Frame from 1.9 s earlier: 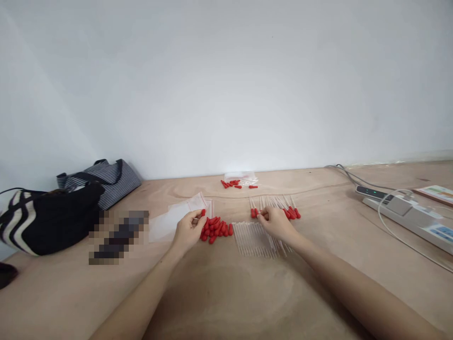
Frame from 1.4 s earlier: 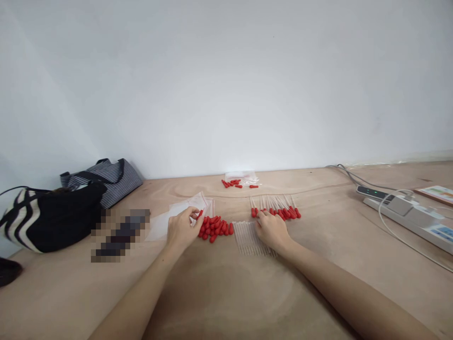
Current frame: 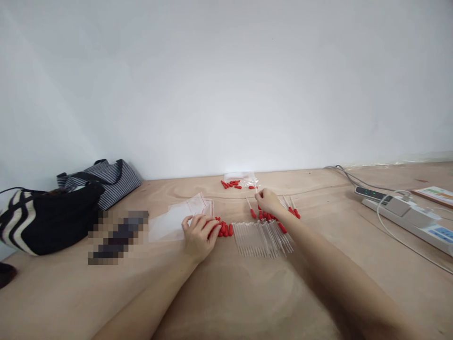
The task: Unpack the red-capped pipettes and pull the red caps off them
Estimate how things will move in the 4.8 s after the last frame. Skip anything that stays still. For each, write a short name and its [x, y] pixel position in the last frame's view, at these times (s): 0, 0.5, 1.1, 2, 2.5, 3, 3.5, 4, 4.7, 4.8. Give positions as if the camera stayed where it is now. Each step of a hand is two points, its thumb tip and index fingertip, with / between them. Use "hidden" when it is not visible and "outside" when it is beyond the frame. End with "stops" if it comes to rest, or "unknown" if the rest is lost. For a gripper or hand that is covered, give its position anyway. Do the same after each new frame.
red pipette cap: [260, 207] [252, 236] [246, 239] [246, 243] [202, 212] [205, 222] hidden hidden hidden hidden
clear glass pipette: [258, 193] [265, 228] [261, 239] [260, 243] [281, 219] [278, 235] hidden hidden hidden hidden
clear glass pipette: hidden hidden hidden hidden hidden hidden hidden [279, 206] [261, 219] [266, 222]
left hand: [219, 224]/[220, 225] [248, 246]/[249, 236] [244, 241]/[245, 240] [245, 241]/[242, 243] [203, 215]/[206, 210] [212, 223]/[210, 222] [214, 220]/[213, 219] [230, 233]/[231, 235] [256, 235]/[256, 231] [247, 235]/[250, 230]
right hand: [257, 198]/[257, 203] [260, 233]/[262, 232] [258, 239]/[252, 239] [262, 242]/[245, 239] [282, 219]/[274, 216] [280, 231]/[273, 233] [287, 219]/[284, 222] [275, 212]/[282, 219] [257, 228]/[257, 241] [260, 227]/[264, 236]

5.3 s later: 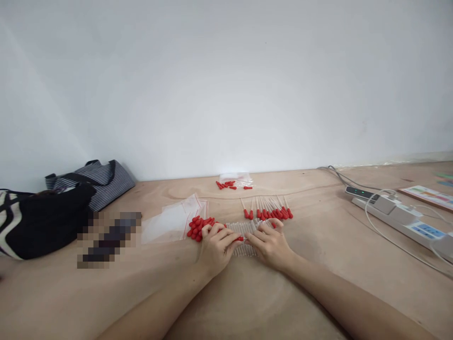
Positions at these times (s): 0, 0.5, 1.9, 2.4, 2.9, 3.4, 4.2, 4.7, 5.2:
red pipette cap: [239, 239] [240, 243] [197, 219] hidden hidden hidden hidden hidden hidden
clear glass pipette: [253, 238] [253, 244] [278, 237] hidden hidden hidden hidden hidden hidden
red pipette cap: hidden hidden hidden hidden hidden [236, 234] [240, 242] [239, 244] [205, 217]
clear glass pipette: hidden hidden hidden hidden [280, 207] [233, 221] [253, 241] [253, 243] [263, 221]
left hand: [241, 240]/[242, 237] [235, 239]/[241, 242] [201, 218]/[201, 218] [206, 218]/[207, 214] [223, 231]/[227, 232] [238, 234]/[242, 237] [238, 240]/[239, 240] [235, 241]/[238, 241] [204, 218]/[209, 215]
right hand: [250, 239]/[247, 241] [248, 242]/[256, 251] [277, 219]/[274, 219] [286, 207]/[288, 211] [277, 211]/[280, 215] [242, 248]/[239, 245] [254, 242]/[245, 244] [253, 246]/[242, 247] [265, 222]/[257, 218]

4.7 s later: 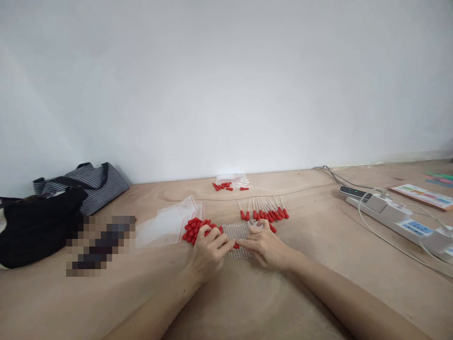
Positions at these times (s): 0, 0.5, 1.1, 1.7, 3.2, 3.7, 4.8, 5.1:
red pipette cap: [236, 246] [201, 219] [193, 216] [196, 219] hidden hidden hidden hidden
clear glass pipette: [249, 245] [259, 223] [266, 233] hidden hidden hidden hidden hidden
red pipette cap: hidden hidden hidden hidden [239, 228] [229, 234] [200, 217] [199, 220]
clear glass pipette: hidden hidden hidden hidden [251, 225] [242, 227] [253, 220] [246, 228]
left hand: [232, 243]/[234, 243] [200, 221]/[205, 218] [193, 221]/[192, 217] [197, 222]/[197, 221] [240, 226]/[245, 231] [233, 236]/[232, 237] [201, 219]/[204, 215] [201, 223]/[200, 220]
right hand: [249, 248]/[238, 249] [262, 223]/[254, 219] [269, 233]/[258, 227] [265, 224]/[261, 224] [259, 227]/[254, 224] [252, 236]/[239, 231] [250, 219]/[249, 226] [247, 229]/[244, 220]

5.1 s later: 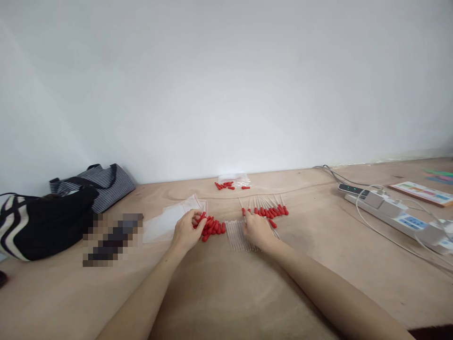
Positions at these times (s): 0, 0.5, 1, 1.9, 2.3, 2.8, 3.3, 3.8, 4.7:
red pipette cap: hidden hidden [284, 210] [245, 228] [239, 229] [242, 237] [244, 237] [204, 215] [190, 221]
clear glass pipette: hidden hidden [281, 201] [260, 226] [253, 228] [255, 236] [257, 237] [262, 217] hidden
left hand: [204, 219]/[203, 216] [217, 222]/[216, 224] [224, 227]/[224, 228] [245, 233]/[246, 221] [238, 231]/[240, 229] [240, 236]/[242, 237] [238, 235]/[243, 240] [205, 216]/[210, 212] [193, 217]/[189, 221]
right hand: [249, 225]/[245, 217] [275, 208]/[272, 208] [282, 206]/[285, 207] [251, 227]/[250, 227] [254, 229]/[252, 222] [248, 236]/[251, 241] [252, 237]/[244, 242] [263, 214]/[259, 217] [261, 207]/[263, 207]

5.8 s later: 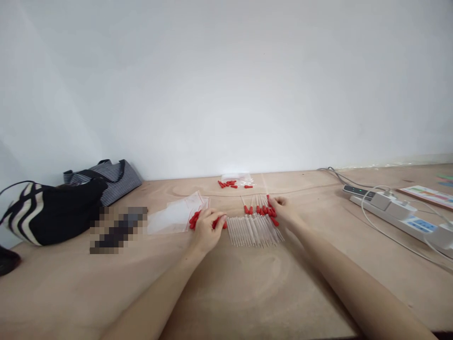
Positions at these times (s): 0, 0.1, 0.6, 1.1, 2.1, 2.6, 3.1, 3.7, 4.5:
red pipette cap: [269, 200] [255, 209] [233, 221] [237, 227] [211, 208] [199, 210] [201, 215] hidden hidden
clear glass pipette: [266, 187] [249, 196] [246, 215] [250, 227] [254, 217] [246, 223] hidden hidden hidden
red pipette cap: hidden hidden hidden hidden hidden hidden hidden [285, 208] [239, 223]
clear glass pipette: hidden hidden hidden hidden hidden hidden hidden [279, 201] [251, 222]
left hand: [224, 216]/[227, 218] [233, 222]/[238, 220] [234, 224]/[236, 223] [237, 226]/[238, 228] [209, 210]/[214, 209] [199, 213]/[197, 208] [206, 213]/[205, 214] [239, 237]/[242, 233] [240, 225]/[242, 223]
right hand: [270, 196]/[268, 208] [255, 204]/[256, 215] [251, 216]/[250, 214] [245, 226]/[246, 229] [252, 216]/[250, 222] [244, 218]/[242, 215] [271, 206]/[269, 207] [281, 204]/[281, 208] [254, 219]/[253, 213]

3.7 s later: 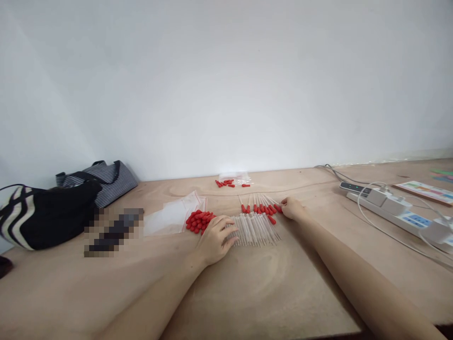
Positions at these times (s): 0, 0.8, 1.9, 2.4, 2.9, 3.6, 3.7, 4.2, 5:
red pipette cap: [282, 206] [236, 222] [232, 229] [190, 208] [184, 214] [176, 213] [172, 214] [176, 211] [199, 207]
clear glass pipette: [277, 199] [248, 221] [249, 224] [241, 216] hidden hidden hidden hidden hidden
red-capped glass pipette: hidden hidden hidden hidden hidden [273, 205] [273, 205] [271, 195] [248, 206]
left hand: [236, 236]/[238, 232] [237, 225]/[239, 222] [229, 227]/[234, 228] [192, 211]/[192, 206] [187, 210]/[187, 216] [180, 211]/[180, 213] [179, 212]/[175, 213] [174, 211]/[174, 209] [234, 216]/[235, 222]
right hand: [279, 203]/[278, 206] [250, 218]/[250, 212] [256, 228]/[245, 222] [238, 213]/[239, 214] [252, 206]/[252, 205] [273, 205]/[276, 211] [273, 205]/[276, 212] [276, 201]/[276, 206] [258, 210]/[258, 212]

